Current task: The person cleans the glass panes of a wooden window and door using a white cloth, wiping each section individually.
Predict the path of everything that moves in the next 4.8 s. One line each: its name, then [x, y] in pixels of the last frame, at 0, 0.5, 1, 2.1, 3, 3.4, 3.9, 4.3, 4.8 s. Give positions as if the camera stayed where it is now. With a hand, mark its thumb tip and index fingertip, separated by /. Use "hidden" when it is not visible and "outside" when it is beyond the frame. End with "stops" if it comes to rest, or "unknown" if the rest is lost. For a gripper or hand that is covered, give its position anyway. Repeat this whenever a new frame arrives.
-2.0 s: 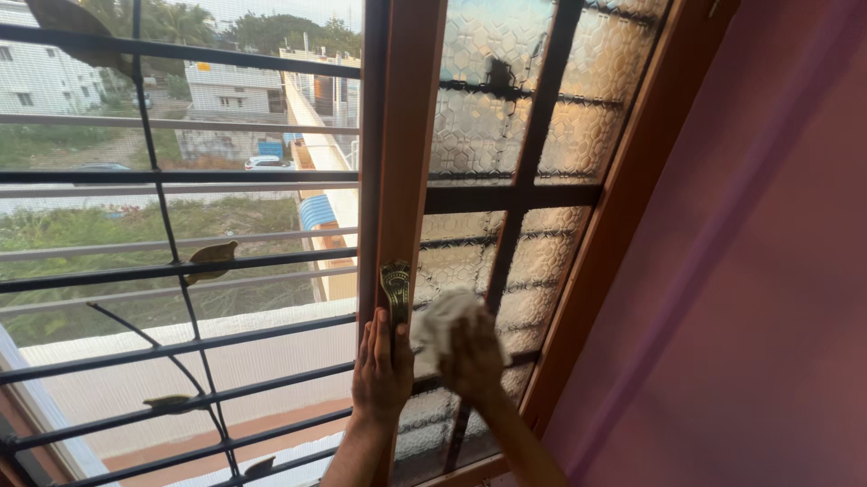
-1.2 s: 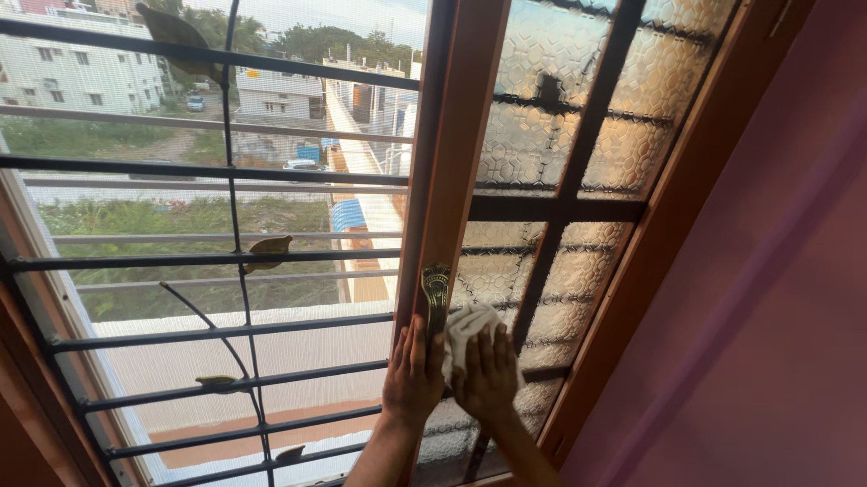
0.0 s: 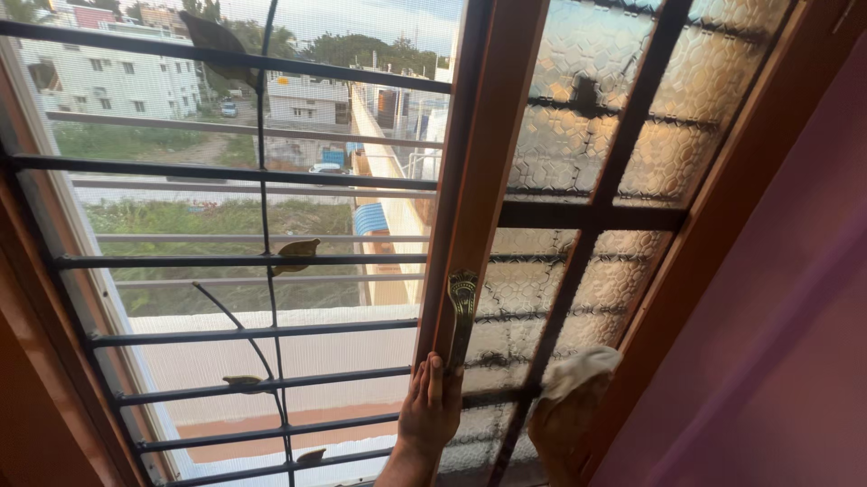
white cloth: [578, 372] [487, 389] [519, 423] [471, 452] [464, 464] [411, 478] outside outside outside
left hand: [453, 380]/[455, 362] [446, 384]/[452, 363] outside/[423, 471] outside outside outside outside outside outside
right hand: [546, 389]/[579, 371] [462, 408]/[483, 379] [494, 412]/[522, 406] [464, 440]/[467, 437] [453, 449]/[454, 456] outside/[431, 447] outside outside [156, 349]/[149, 310]

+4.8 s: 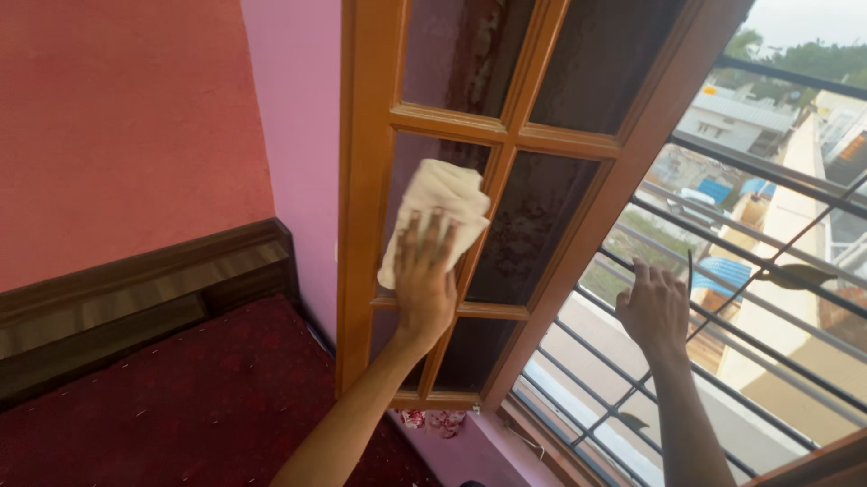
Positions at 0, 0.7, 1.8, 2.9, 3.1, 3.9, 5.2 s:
white cloth: [436, 219] [441, 235] [438, 220] [460, 298] [523, 254] [528, 241] [528, 248]
left hand: [444, 256]/[452, 219] [453, 270]/[467, 219] [433, 263]/[469, 204] [470, 325]/[475, 292] [509, 291]/[548, 250] [531, 290]/[554, 221] [556, 300]/[557, 229]
right hand: [630, 289]/[641, 262] [636, 298]/[650, 267] [637, 310]/[647, 276] [638, 311]/[653, 278] [637, 312]/[650, 280] [641, 314]/[655, 280] [646, 316]/[656, 284]

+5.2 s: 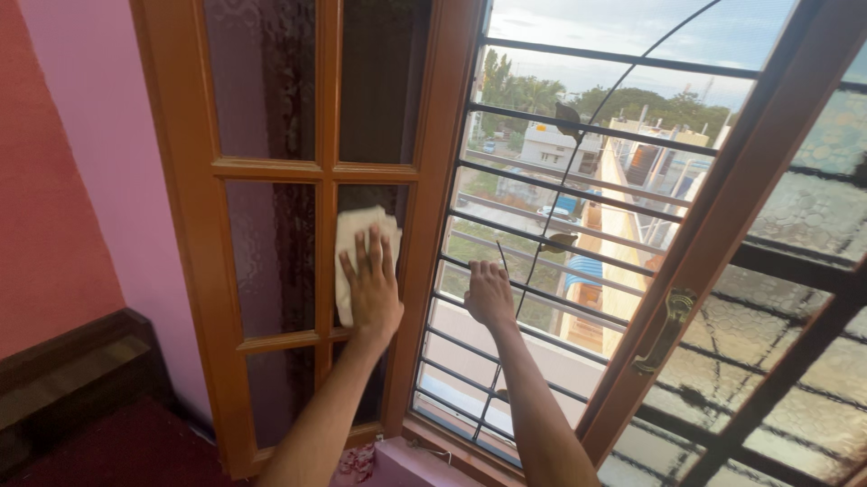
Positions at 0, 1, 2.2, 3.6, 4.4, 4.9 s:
white cloth: [366, 257] [367, 289] [372, 257] [371, 265] [374, 289] [377, 244]
left hand: [401, 295]/[383, 236] [400, 328]/[384, 271] [401, 288]/[388, 232] [406, 303]/[387, 244] [404, 320]/[389, 264] [399, 279]/[396, 218]

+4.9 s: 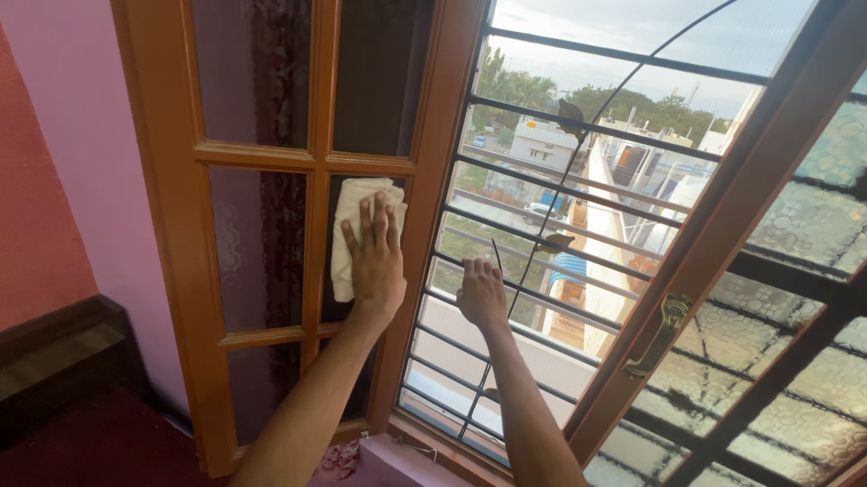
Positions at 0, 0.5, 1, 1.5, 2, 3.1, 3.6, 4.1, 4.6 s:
white cloth: [366, 233] [355, 294] [358, 263] [364, 227] [358, 287] [361, 256] [365, 251] [355, 311] [356, 274]
left hand: [388, 269]/[387, 206] [385, 329]/[373, 268] [386, 304]/[377, 242] [381, 255]/[381, 195] [387, 324]/[379, 260] [384, 295]/[381, 234] [385, 283]/[385, 224] [380, 335]/[375, 282] [384, 317]/[378, 256]

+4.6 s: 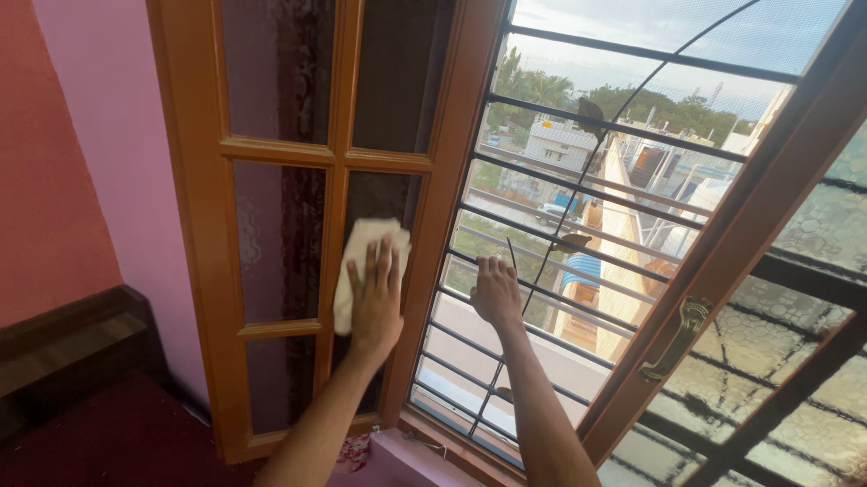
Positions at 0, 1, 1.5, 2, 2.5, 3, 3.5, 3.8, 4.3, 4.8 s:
white cloth: [370, 269] [372, 306] [381, 259] [384, 244] [369, 297] [380, 234] [382, 229] [385, 213] [387, 224] [388, 246]
left hand: [397, 312]/[392, 252] [391, 336]/[392, 281] [399, 294]/[401, 238] [405, 280]/[405, 220] [392, 325]/[391, 273] [400, 264]/[402, 210] [415, 247]/[400, 209] [396, 229]/[381, 193] [320, 242]/[314, 207] [321, 257]/[316, 228]
right hand: [479, 289]/[482, 259] [482, 290]/[485, 261] [482, 292]/[485, 262] [483, 289]/[486, 261] [483, 290]/[485, 263] [478, 288]/[482, 257] [431, 290]/[442, 251] [373, 258]/[389, 216] [366, 245]/[383, 209] [364, 269]/[385, 236]

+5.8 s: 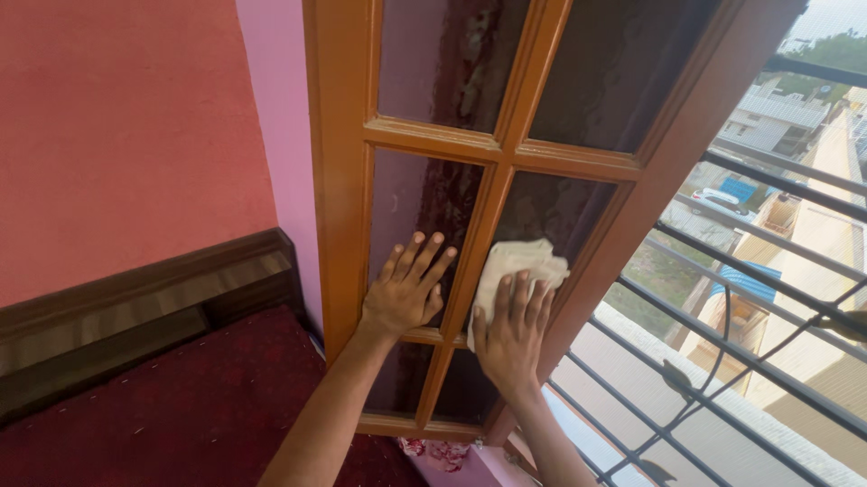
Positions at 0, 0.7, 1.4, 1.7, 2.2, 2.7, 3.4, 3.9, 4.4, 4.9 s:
white cloth: [516, 287] [520, 280] [521, 279] [515, 296] [517, 295] [516, 296] [517, 297] [522, 277] [527, 254] [508, 296]

